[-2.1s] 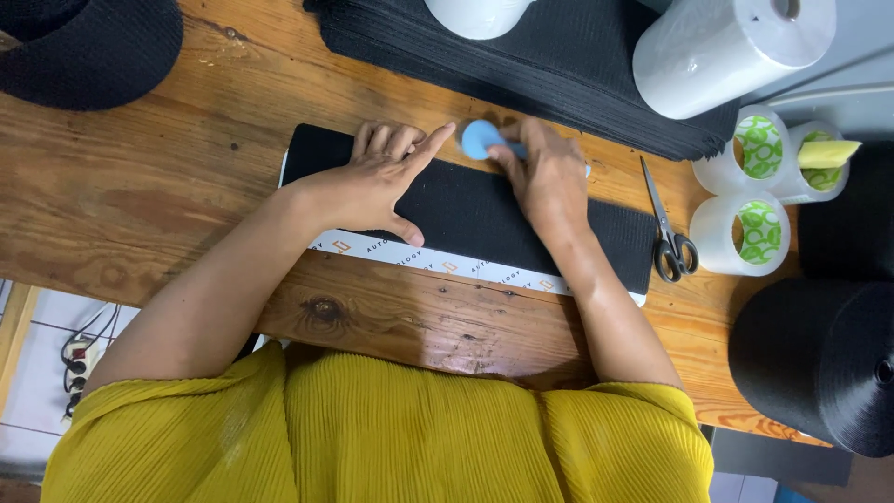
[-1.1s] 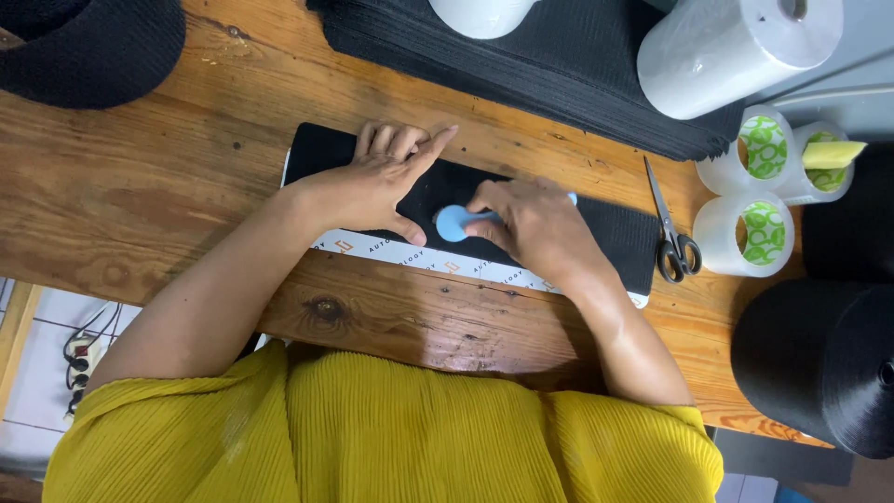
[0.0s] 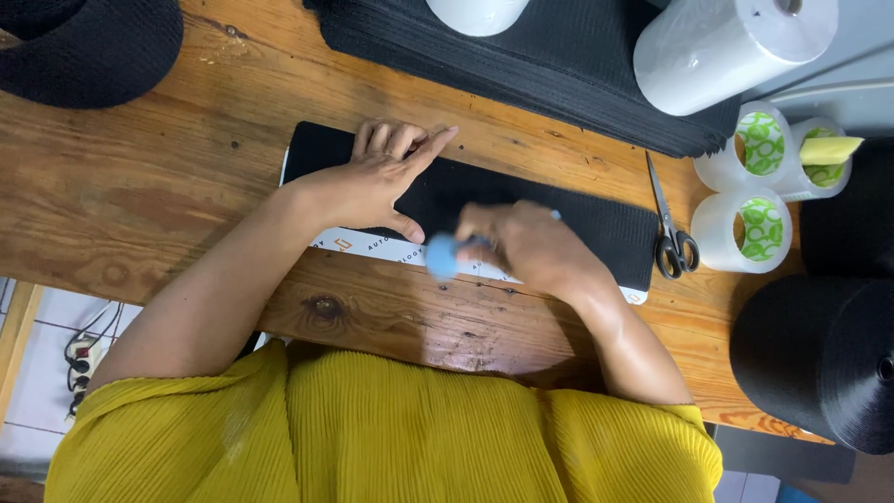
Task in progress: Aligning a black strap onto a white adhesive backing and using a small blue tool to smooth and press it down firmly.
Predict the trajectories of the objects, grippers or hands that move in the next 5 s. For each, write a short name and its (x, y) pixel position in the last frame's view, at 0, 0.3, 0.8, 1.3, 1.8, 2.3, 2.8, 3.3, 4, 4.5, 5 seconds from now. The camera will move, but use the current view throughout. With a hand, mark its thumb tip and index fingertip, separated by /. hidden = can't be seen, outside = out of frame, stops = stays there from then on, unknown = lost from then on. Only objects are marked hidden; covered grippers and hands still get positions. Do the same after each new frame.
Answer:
small light-blue brush: (460, 250) (468, 226) (462, 282) (471, 203) (478, 192) (475, 204) (466, 231) (474, 216) (445, 223) (482, 187) (484, 207)
right hand: (455, 260)/(456, 250) (463, 235)/(461, 221) (457, 286)/(452, 265) (469, 212)/(476, 193) (475, 206)/(480, 189) (472, 212)/(472, 197) (465, 243)/(459, 221) (470, 222)/(471, 205) (441, 234)/(448, 219) (479, 197)/(484, 180) (480, 220)/(484, 205)

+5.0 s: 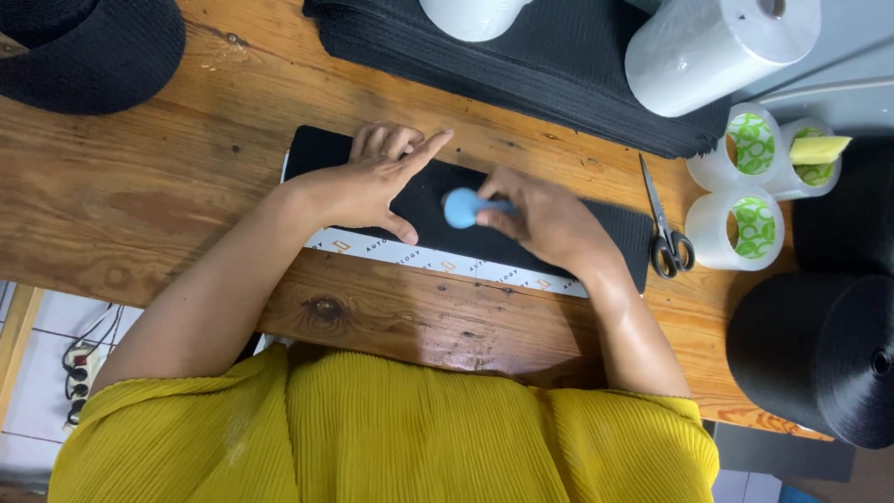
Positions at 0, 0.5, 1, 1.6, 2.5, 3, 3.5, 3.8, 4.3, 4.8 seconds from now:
small light-blue brush: (481, 208) (472, 221) (476, 227) (465, 274) (480, 159) (474, 211) (468, 248) (491, 213) (485, 204) (493, 180)
right hand: (476, 220)/(481, 206) (472, 232)/(471, 214) (476, 232)/(469, 214) (464, 273)/(451, 260) (470, 168)/(480, 153) (472, 220)/(467, 205) (468, 256)/(454, 234) (492, 221)/(490, 201) (485, 211)/(481, 190) (495, 191)/(499, 164)

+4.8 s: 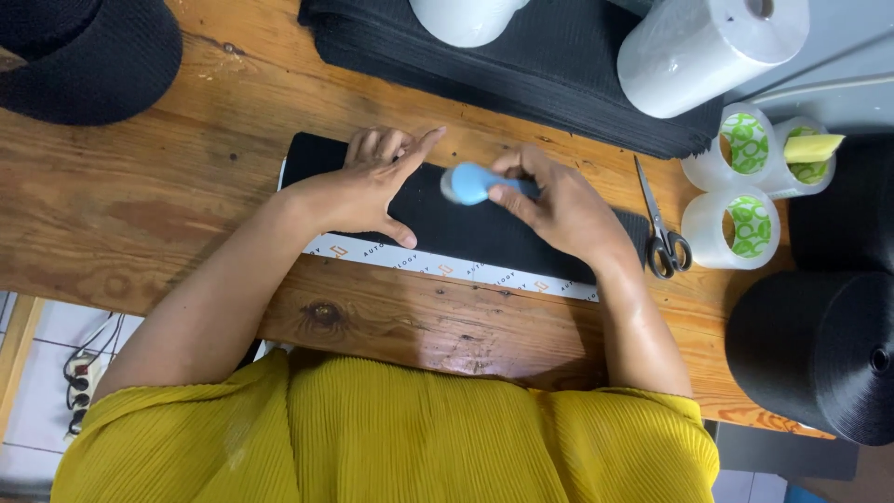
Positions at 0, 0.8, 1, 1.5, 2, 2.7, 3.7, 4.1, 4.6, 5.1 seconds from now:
small light-blue brush: (487, 184) (470, 237) (473, 226) (462, 248) (441, 301) (494, 167) (464, 183) (483, 160) (471, 186) (468, 188)
left hand: (414, 249)/(437, 131) (414, 250)/(438, 131) (415, 250)/(437, 132) (416, 245)/(439, 138) (417, 211)/(436, 136) (414, 210)/(434, 142) (407, 230)/(431, 112) stops
right hand: (489, 195)/(493, 168) (472, 244)/(471, 230) (470, 224)/(474, 214) (449, 254)/(448, 243) (448, 314)/(436, 292) (496, 175)/(482, 146) (455, 195)/(462, 174) (476, 168)/(482, 151) (464, 197)/(462, 171) (464, 195)/(471, 180)

